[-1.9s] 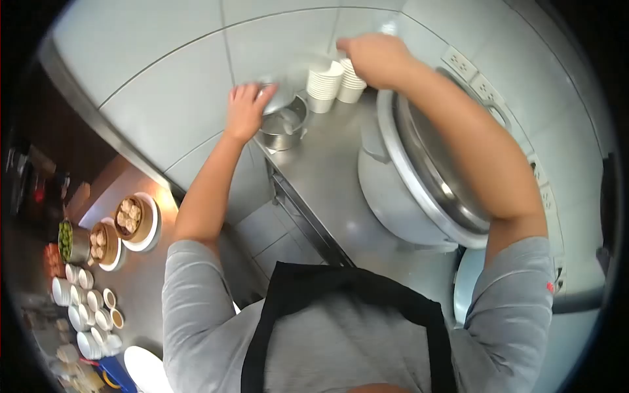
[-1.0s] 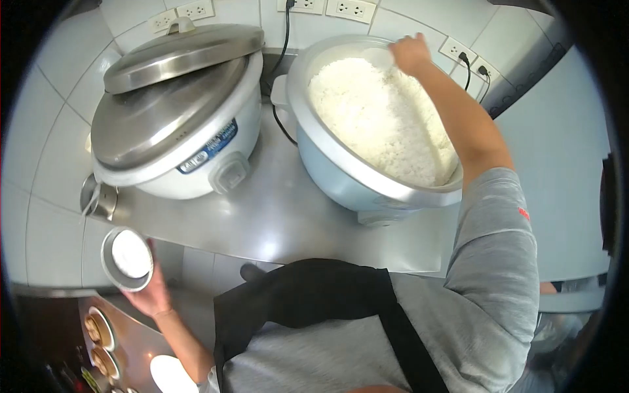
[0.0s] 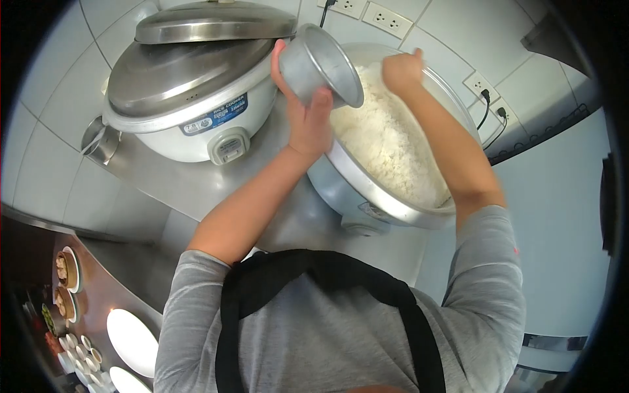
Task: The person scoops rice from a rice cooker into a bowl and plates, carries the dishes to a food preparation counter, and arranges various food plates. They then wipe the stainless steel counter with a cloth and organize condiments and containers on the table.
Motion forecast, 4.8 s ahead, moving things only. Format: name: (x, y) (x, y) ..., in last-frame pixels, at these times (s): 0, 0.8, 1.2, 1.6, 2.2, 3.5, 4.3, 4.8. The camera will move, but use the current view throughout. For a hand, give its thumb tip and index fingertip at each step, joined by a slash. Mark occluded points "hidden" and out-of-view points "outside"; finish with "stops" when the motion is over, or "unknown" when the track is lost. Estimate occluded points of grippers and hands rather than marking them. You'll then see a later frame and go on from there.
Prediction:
small metal bowl: (320, 68) (328, 70) (384, 85) (408, 72) (351, 69) (406, 78) (386, 90) (402, 95)
translucent white rice paddle: (385, 90) (373, 149) (444, 97) (459, 67) (430, 100) (428, 84) (432, 95) (455, 107)
left hand: (327, 93)/(276, 47) (349, 84)/(287, 44) (398, 62)/(378, 63) (384, 42)/(407, 58) (354, 56)/(318, 48) (385, 47)/(409, 62) (372, 57)/(396, 71) (387, 67)/(407, 61)
right hand: (394, 70)/(394, 76) (391, 147)/(395, 149) (463, 105)/(468, 111) (481, 80)/(471, 70) (448, 97)/(444, 92) (446, 128)/(439, 102) (454, 111)/(442, 103) (462, 115)/(453, 103)

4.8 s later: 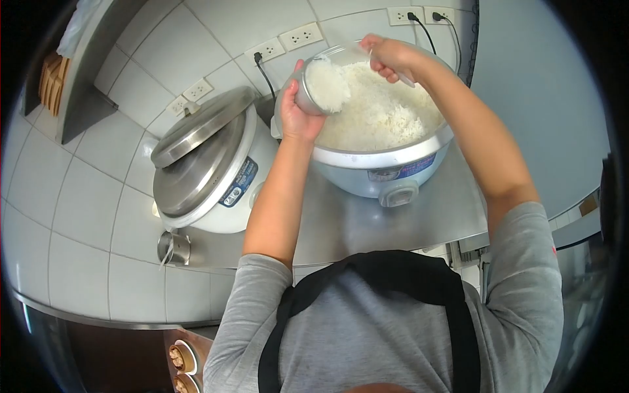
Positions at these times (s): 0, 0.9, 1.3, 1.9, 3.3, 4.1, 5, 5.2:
small metal bowl: (320, 85) (313, 90) (312, 95) (295, 77) outside outside stops
translucent white rice paddle: (362, 56) (326, 89) (322, 92) (351, 64) (190, 176) (234, 249) (365, 24) (371, 9)
left hand: (291, 81)/(305, 63) (289, 83)/(298, 68) (280, 90)/(311, 78) (266, 81)/(275, 60) outside outside outside outside
right hand: (370, 56)/(358, 55) (336, 95)/(330, 96) (341, 105)/(335, 100) (355, 71)/(342, 64) (214, 186)/(204, 166) (249, 258)/(245, 250) (389, 50)/(381, 40) (394, 19)/(385, 14)

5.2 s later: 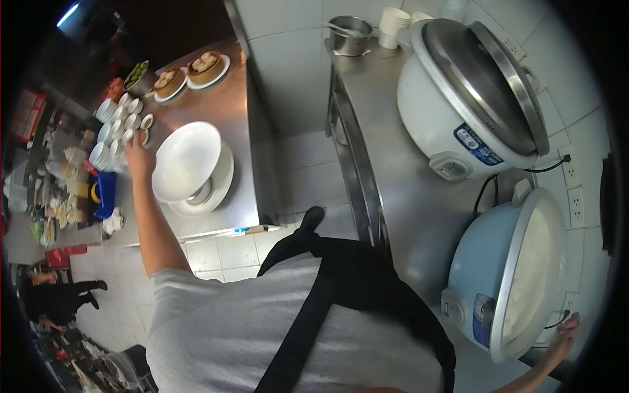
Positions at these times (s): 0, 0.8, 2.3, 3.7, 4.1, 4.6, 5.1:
small metal bowl: hidden (354, 36) (357, 21) (468, 160) (553, 257) (554, 254) (561, 223)
translucent white rice paddle: (582, 305) (571, 298) (569, 319) (529, 329) (512, 337) (502, 326) (518, 268)
left hand: (147, 148)/(141, 130) (349, 28)/(350, 28) (349, 5)/outside (455, 145)/(478, 141) (553, 261)/(562, 210) (552, 257)/(561, 206) (567, 213)/(566, 186)
right hand: (571, 323)/(576, 313) (561, 308)/(564, 308) (564, 323)/(568, 324) (532, 347)/(531, 345) (510, 359)/(515, 350) (506, 338)/(512, 330) (522, 280)/(521, 279)

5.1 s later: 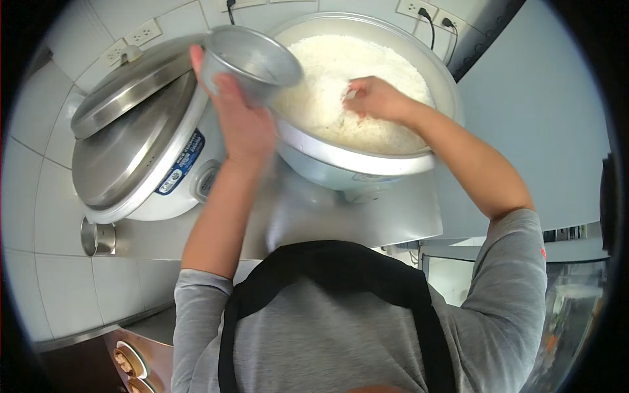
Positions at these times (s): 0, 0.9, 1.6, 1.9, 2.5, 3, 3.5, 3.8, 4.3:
small metal bowl: (251, 65) (282, 43) (280, 50) (284, 48) (279, 51) (274, 49) (302, 36) (283, 47) (261, 56)
translucent white rice paddle: (336, 96) (388, 110) (388, 130) (388, 130) (388, 130) (388, 130) (388, 130) (388, 130) (388, 72)
left hand: (220, 73)/(206, 48) (240, 36)/(277, 25) (231, 43)/(274, 29) (239, 39)/(275, 27) (229, 39)/(274, 30) (226, 39)/(268, 28) (266, 22)/(301, 17) (237, 34)/(277, 22) (212, 54)/(259, 35)
right hand: (346, 106)/(347, 103) (420, 111)/(420, 104) (406, 73)/(405, 71) (462, 52)/(457, 55) (412, 76)/(410, 73) (414, 50)/(411, 52) (508, 118)/(508, 104) (500, 113)/(489, 89) (423, 79)/(416, 72)

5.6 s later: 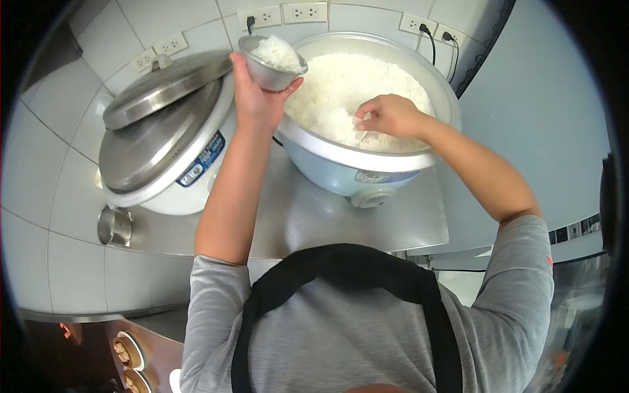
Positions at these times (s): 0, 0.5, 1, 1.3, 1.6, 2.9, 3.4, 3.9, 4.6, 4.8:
small metal bowl: (272, 63) (341, 54) (351, 57) (350, 55) (344, 53) (328, 43) (333, 43) (320, 59) (244, 67) (205, 154)
translucent white rice paddle: (349, 124) (358, 49) (363, 51) (384, 51) (355, 62) (358, 57) (347, 59) (331, 60) (296, 68) (242, 139)
left hand: (230, 55)/(265, 48) (308, 34)/(339, 42) (317, 36)/(348, 41) (330, 30)/(347, 32) (329, 30)/(328, 24) (319, 32)/(307, 7) (326, 25)/(322, 13) (284, 42)/(322, 43) (188, 78)/(217, 40) (164, 166)/(167, 123)
right hand: (364, 126)/(362, 118) (385, 82)/(372, 55) (393, 68)/(384, 60) (409, 69)/(397, 62) (378, 80)/(367, 75) (380, 77)/(370, 69) (366, 74)/(356, 68) (357, 88)/(346, 76) (321, 84)/(308, 82) (269, 159)/(260, 156)

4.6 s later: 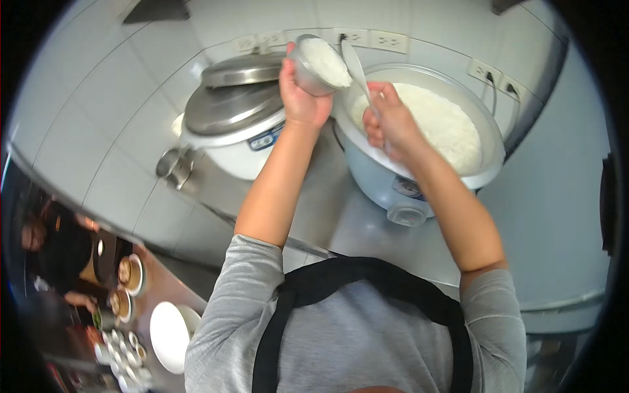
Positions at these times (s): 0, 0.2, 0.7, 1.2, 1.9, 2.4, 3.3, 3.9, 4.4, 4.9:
small metal bowl: (320, 66) (278, 115) (178, 276) (176, 345) (177, 346) (177, 346) (177, 346) (177, 346) (184, 373) outside
translucent white rice paddle: (361, 79) (309, 119) (182, 214) (165, 168) (170, 167) (170, 167) hidden hidden hidden hidden
large white plate: (191, 326) (191, 326) (191, 326) (191, 326) (191, 326) (191, 326) (191, 326) (191, 326) outside hidden
large white plate: (170, 337) (170, 337) (170, 337) (170, 337) (170, 337) (170, 337) (170, 337) (173, 338) (182, 360) outside
steel rice cooker lid: (246, 70) (246, 70) (246, 70) (246, 70) (244, 73) (333, 72) (416, 116) hidden hidden hidden
left hand: (281, 62)/(307, 43) (247, 111)/(258, 88) (159, 297)/(165, 270) (177, 336)/(160, 331) (141, 270)/(128, 260) (237, 266)/(233, 248) (284, 373)/(292, 373) (169, 372)/(172, 366) outside/(190, 387) outside
right hand: (372, 90)/(364, 89) (321, 132)/(316, 131) (187, 224)/(180, 222) (160, 157)/(158, 153) (267, 50)/(263, 42) (370, 35)/(367, 24) (424, 75)/(415, 60) (187, 302)/(192, 297) (178, 347)/(180, 344) outside

